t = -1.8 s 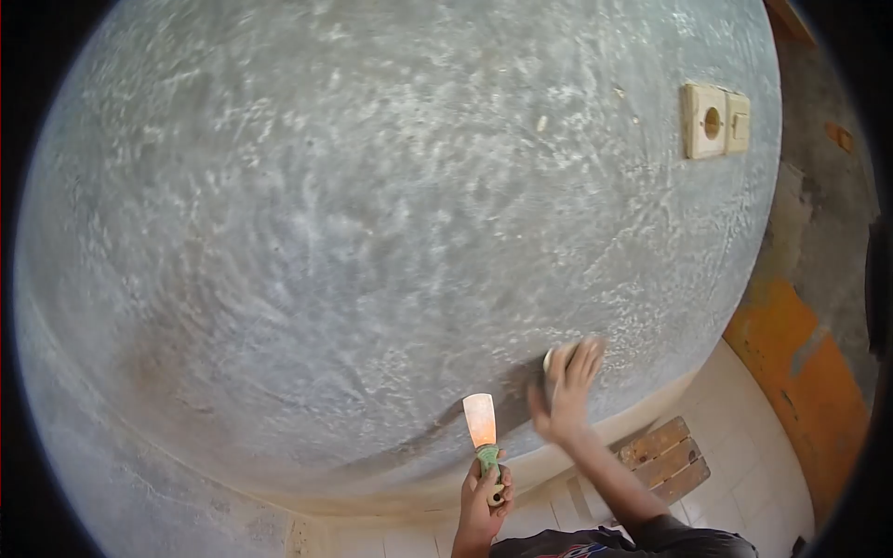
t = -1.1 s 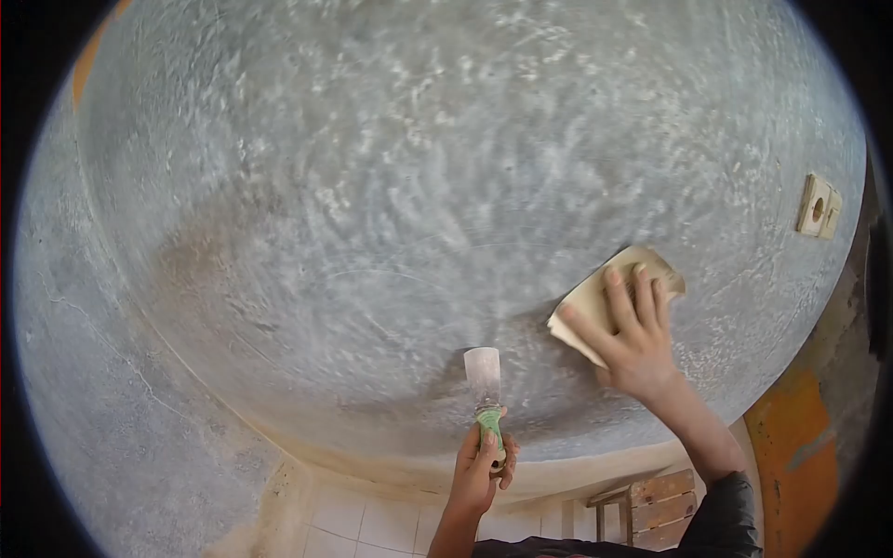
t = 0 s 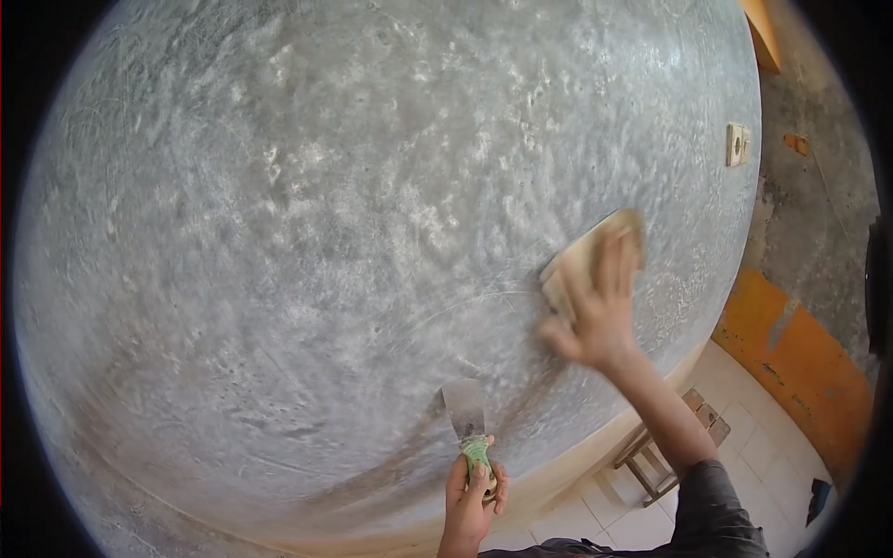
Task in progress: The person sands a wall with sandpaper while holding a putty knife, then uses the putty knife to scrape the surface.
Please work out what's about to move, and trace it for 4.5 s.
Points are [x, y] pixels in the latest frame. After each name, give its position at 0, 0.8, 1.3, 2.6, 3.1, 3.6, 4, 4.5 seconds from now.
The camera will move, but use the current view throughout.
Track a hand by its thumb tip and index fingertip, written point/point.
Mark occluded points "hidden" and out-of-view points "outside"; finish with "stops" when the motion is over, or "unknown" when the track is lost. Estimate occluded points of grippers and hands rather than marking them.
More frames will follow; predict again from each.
green-handled putty knife: [473, 438] [484, 439] [485, 439] [308, 494] [307, 500] [307, 502] [301, 509] [255, 515]
folded beige sandpaper: [592, 264] [635, 217] [597, 227] [313, 411] [332, 345] [281, 395] [274, 416] [288, 470]
left hand: [478, 465]/[486, 442] [493, 464]/[497, 443] [497, 463]/[498, 441] [296, 515]/[328, 502] [297, 520]/[324, 507] [299, 520]/[325, 510] [298, 528]/[320, 516] [252, 531]/[270, 527]
right hand: [533, 334]/[531, 274] [592, 244]/[606, 196] [567, 267]/[565, 212] [318, 437]/[270, 407] [306, 372]/[296, 324] [302, 388]/[249, 351] [297, 432]/[240, 422] [292, 488]/[261, 466]

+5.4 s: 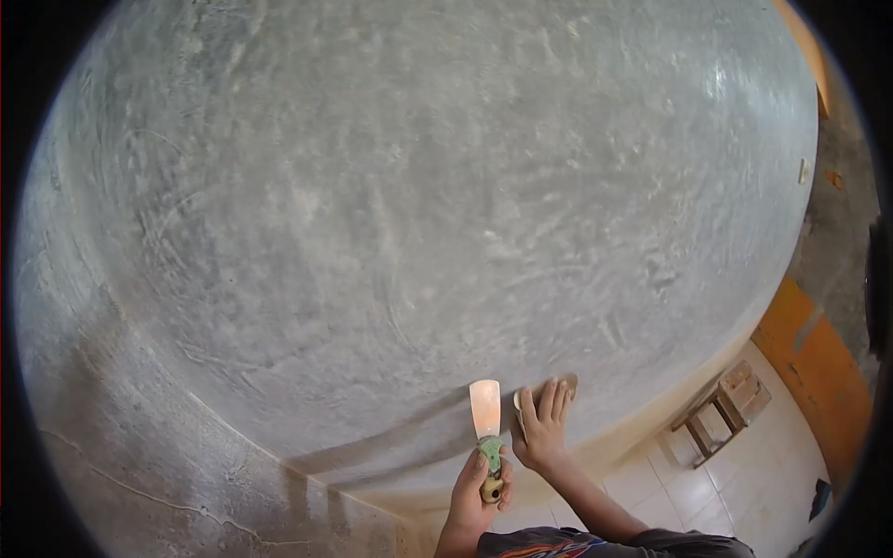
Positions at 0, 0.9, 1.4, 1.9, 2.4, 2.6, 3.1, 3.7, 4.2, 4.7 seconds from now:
green-handled putty knife: [488, 438] [421, 443] [290, 456] [255, 460] [251, 460] [254, 461] [246, 453] [275, 449] [325, 456] [347, 451]
folded beige sandpaper: [544, 398] [502, 174] [288, 361] [159, 282] [170, 365] [162, 369] [249, 337] [366, 451] [394, 434] [437, 423]
left hand: [477, 459]/[501, 452] [415, 461]/[442, 453] [284, 471]/[311, 464] [250, 472]/[274, 468] [244, 472]/[268, 467] [248, 474]/[272, 470] [244, 468]/[268, 462] [271, 461]/[290, 454] [318, 465]/[338, 463] [337, 463]/[360, 462]
right hand: [519, 420]/[532, 388] [487, 256]/[471, 181] [308, 385]/[260, 359] [174, 333]/[138, 299] [188, 383]/[155, 371] [176, 382]/[141, 368] [253, 376]/[219, 332] [352, 453]/[360, 426] [371, 446]/[389, 417] [404, 426]/[435, 399]

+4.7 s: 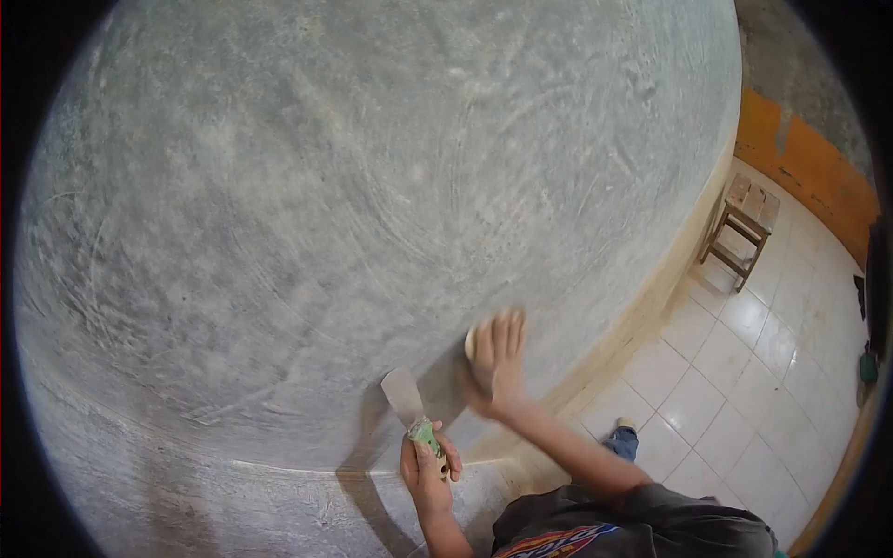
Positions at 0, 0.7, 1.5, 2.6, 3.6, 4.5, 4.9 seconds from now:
green-handled putty knife: [417, 424] [477, 389] [572, 310] [626, 256] [678, 196] [678, 187] [696, 160]
folded beige sandpaper: [493, 342] [575, 242] [651, 149] [663, 145] [685, 152] [694, 126] [693, 128]
left hand: [415, 442]/[437, 428] [477, 405]/[492, 397] [582, 317]/[587, 321] [620, 260]/[641, 263] [676, 199]/[690, 206] [671, 190]/[690, 198] [691, 162]/[705, 169]
right hand: [461, 364]/[477, 316] [533, 263]/[567, 213] [619, 168]/[641, 128] [638, 163]/[655, 120] [674, 169]/[675, 131] [678, 139]/[687, 107] [687, 147]/[682, 121]

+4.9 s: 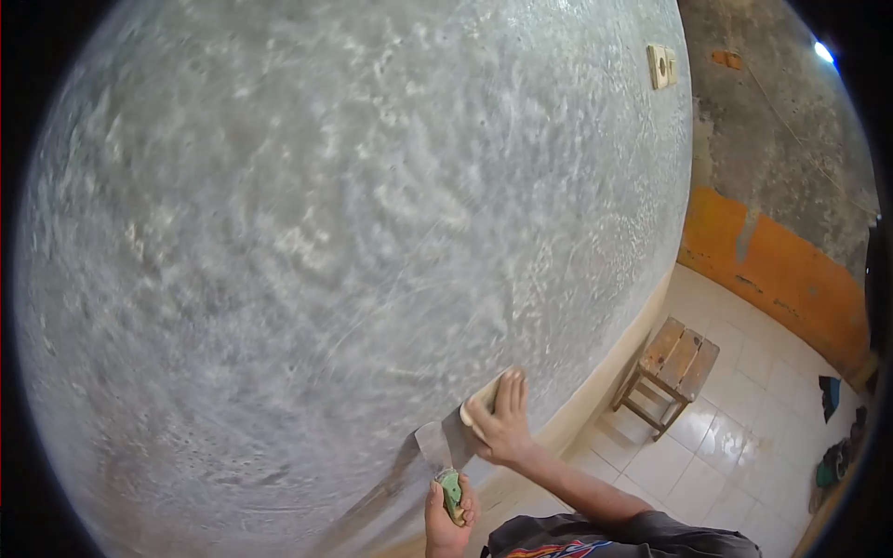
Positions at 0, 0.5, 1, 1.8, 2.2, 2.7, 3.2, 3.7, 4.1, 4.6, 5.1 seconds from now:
green-handled putty knife: [445, 473] [502, 439] [508, 432] [586, 345] [608, 322] [622, 297] [652, 266] [682, 229] [682, 220] [693, 180] [691, 191]
folded beige sandpaper: [490, 402] [541, 346] [579, 303] [612, 292] [632, 273] [641, 258] [659, 235] [675, 201] [682, 213] [689, 155] [690, 98]
left hand: [424, 483]/[461, 480] [487, 449]/[522, 445] [493, 441]/[527, 439] [580, 353]/[603, 357] [602, 327]/[621, 334] [614, 300]/[631, 315] [649, 268]/[662, 281] [688, 230]/[688, 238] [684, 221]/[689, 228] [699, 182]/[698, 186] [695, 193]/[699, 200]
right hand: [467, 430]/[465, 399] [515, 372]/[522, 333] [550, 322]/[571, 279] [593, 318]/[601, 282] [614, 288]/[627, 252] [625, 276]/[635, 245] [649, 256]/[654, 223] [672, 219]/[671, 194] [673, 225]/[674, 203] [687, 171]/[683, 147] [693, 122]/[688, 96]

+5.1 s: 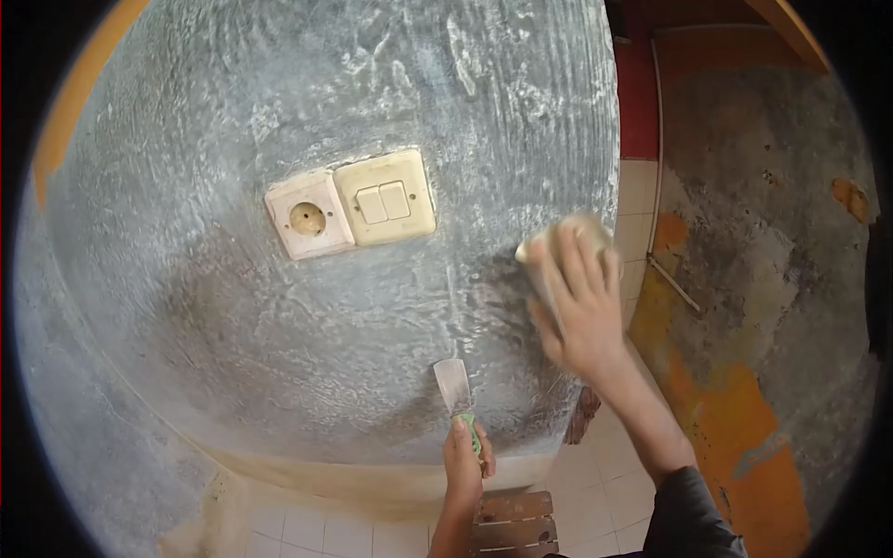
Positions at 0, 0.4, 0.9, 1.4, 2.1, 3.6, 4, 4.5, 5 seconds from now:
green-handled putty knife: [462, 414] [440, 411] [325, 393] [280, 405] [252, 416] [192, 398] [168, 390] [158, 391] [151, 390]
folded beige sandpaper: [562, 261] [543, 253] [395, 352] [332, 338] [278, 340] [183, 330] [177, 352] [171, 363] [137, 337]
left hand: [456, 423]/[481, 434] [435, 421]/[462, 425] [321, 405]/[343, 406] [271, 414]/[296, 421] [246, 423]/[264, 430] [187, 407]/[202, 406] [164, 396]/[176, 396] [153, 396]/[163, 398] [147, 396]/[156, 396]
right hand: [533, 316]/[525, 260] [511, 318]/[499, 259] [403, 371]/[379, 336] [335, 355]/[312, 321] [287, 362]/[259, 333] [192, 340]/[172, 323] [184, 365]/[166, 341] [174, 378]/[161, 354] [142, 351]/[128, 330]

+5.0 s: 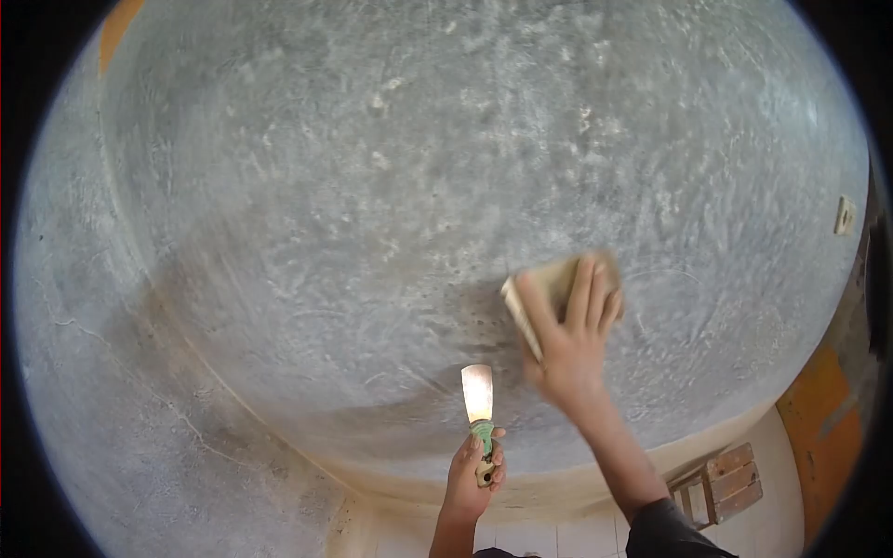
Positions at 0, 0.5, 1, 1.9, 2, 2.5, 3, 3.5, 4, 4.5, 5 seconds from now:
green-handled putty knife: [481, 423] [393, 417] [304, 399] [251, 389] [243, 387] [216, 389] [226, 397] [237, 401] [259, 397] stops
folded beige sandpaper: [558, 299] [507, 269] [354, 363] [262, 273] [252, 336] [191, 302] [223, 342] [291, 380] [305, 400] [303, 390] [296, 355]
left hand: [475, 439]/[499, 432] [385, 431]/[410, 423] [294, 412]/[319, 410] [246, 399]/[263, 395] [238, 396]/[255, 392] [210, 394]/[224, 394] [218, 403]/[234, 406] [230, 407]/[246, 409] [248, 401]/[267, 406] stops
right hand: [534, 336]/[520, 281] [494, 302]/[473, 248] [369, 371]/[337, 338] [270, 307]/[246, 273] [261, 345]/[240, 318] [196, 322]/[179, 300] [224, 354]/[209, 330] [274, 382]/[276, 362] [287, 398]/[302, 385] [283, 385]/[301, 376] [279, 350]/[293, 337]

